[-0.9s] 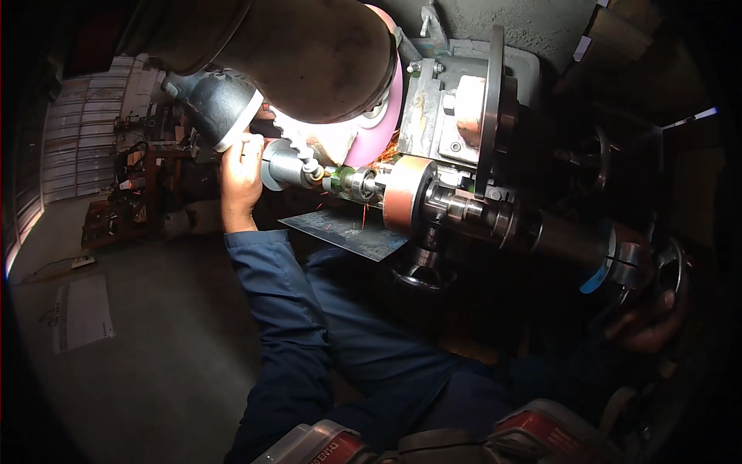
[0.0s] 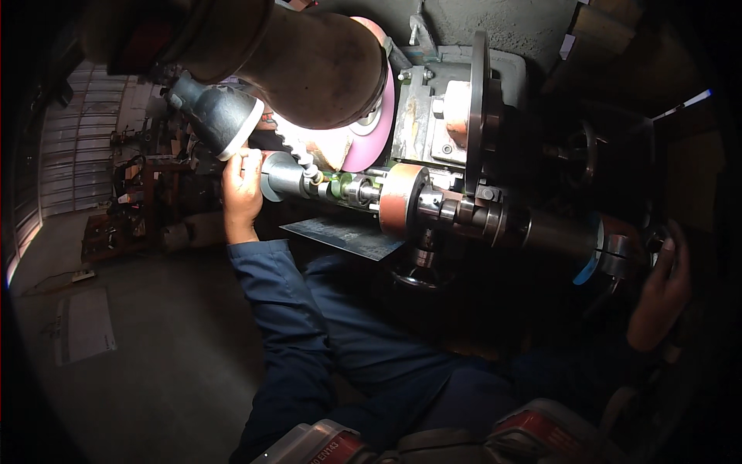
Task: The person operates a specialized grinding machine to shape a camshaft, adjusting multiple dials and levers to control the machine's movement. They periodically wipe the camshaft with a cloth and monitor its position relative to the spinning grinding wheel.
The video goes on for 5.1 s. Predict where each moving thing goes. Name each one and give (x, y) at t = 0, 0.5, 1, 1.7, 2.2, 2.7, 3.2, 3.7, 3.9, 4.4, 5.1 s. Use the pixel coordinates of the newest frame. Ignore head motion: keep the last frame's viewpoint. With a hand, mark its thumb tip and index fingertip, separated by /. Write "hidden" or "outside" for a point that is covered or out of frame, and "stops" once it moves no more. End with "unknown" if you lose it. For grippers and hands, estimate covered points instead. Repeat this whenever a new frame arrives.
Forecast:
right hand: (670, 239)/(670, 223) (673, 268)/(676, 243) (660, 279)/(673, 260) (668, 281)/(677, 257) (670, 277)/(678, 252) (655, 295)/(670, 287) (671, 274)/(678, 249) (674, 267)/(678, 241) (673, 271)/(677, 243) (665, 283)/(677, 257) (672, 261)/(676, 238)

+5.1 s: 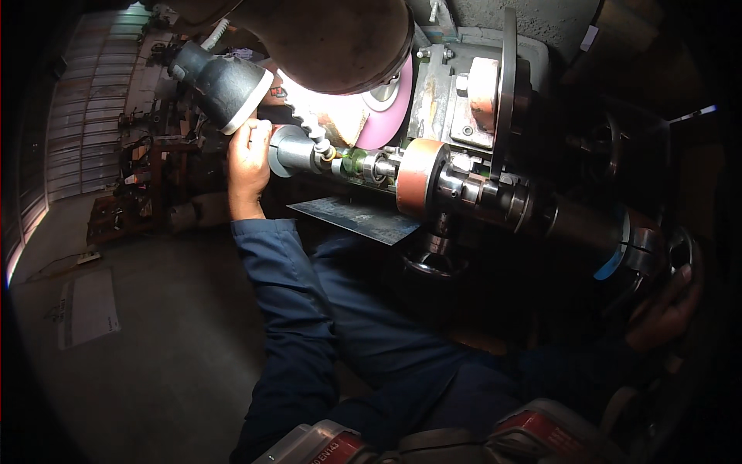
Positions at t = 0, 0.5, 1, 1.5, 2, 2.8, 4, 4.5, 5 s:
chrome spindle handwheel: (682, 264) (675, 262) (681, 262) (679, 260) (677, 252) (681, 261) (705, 255) (705, 247) (695, 253)
steel camshaft: (363, 165) (363, 164) (369, 163) (377, 152) (395, 128) (434, 117) (542, 105) (543, 96) (502, 95)
left hand: (268, 123)/(271, 127) (267, 125)/(272, 129) (268, 120)/(272, 125) (273, 118)/(274, 121) (270, 122)/(263, 117) (286, 123)/(268, 114) (282, 125)/(262, 119) (279, 120)/(262, 118) (267, 129)/(260, 124)
right hand: (690, 267)/(694, 244) (687, 235)/(690, 223) (689, 276)/(694, 252) (670, 280)/(685, 277) unknown

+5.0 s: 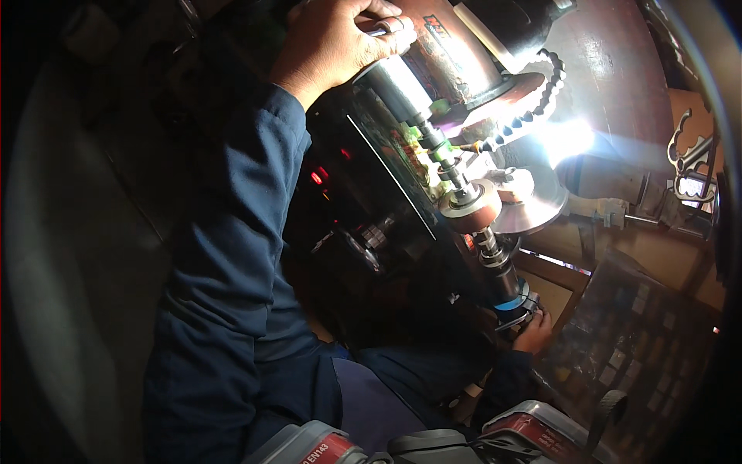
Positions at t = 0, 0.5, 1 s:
chrome spindle handwheel: (524, 321) (520, 323) (516, 308)
steel camshaft: (445, 157) (437, 152) (430, 149)
left hand: (392, 26)/(387, 12) (394, 31)/(390, 15) outside
right hand: (540, 312)/(539, 305) (521, 334)/(536, 333) (535, 286)/(529, 278)

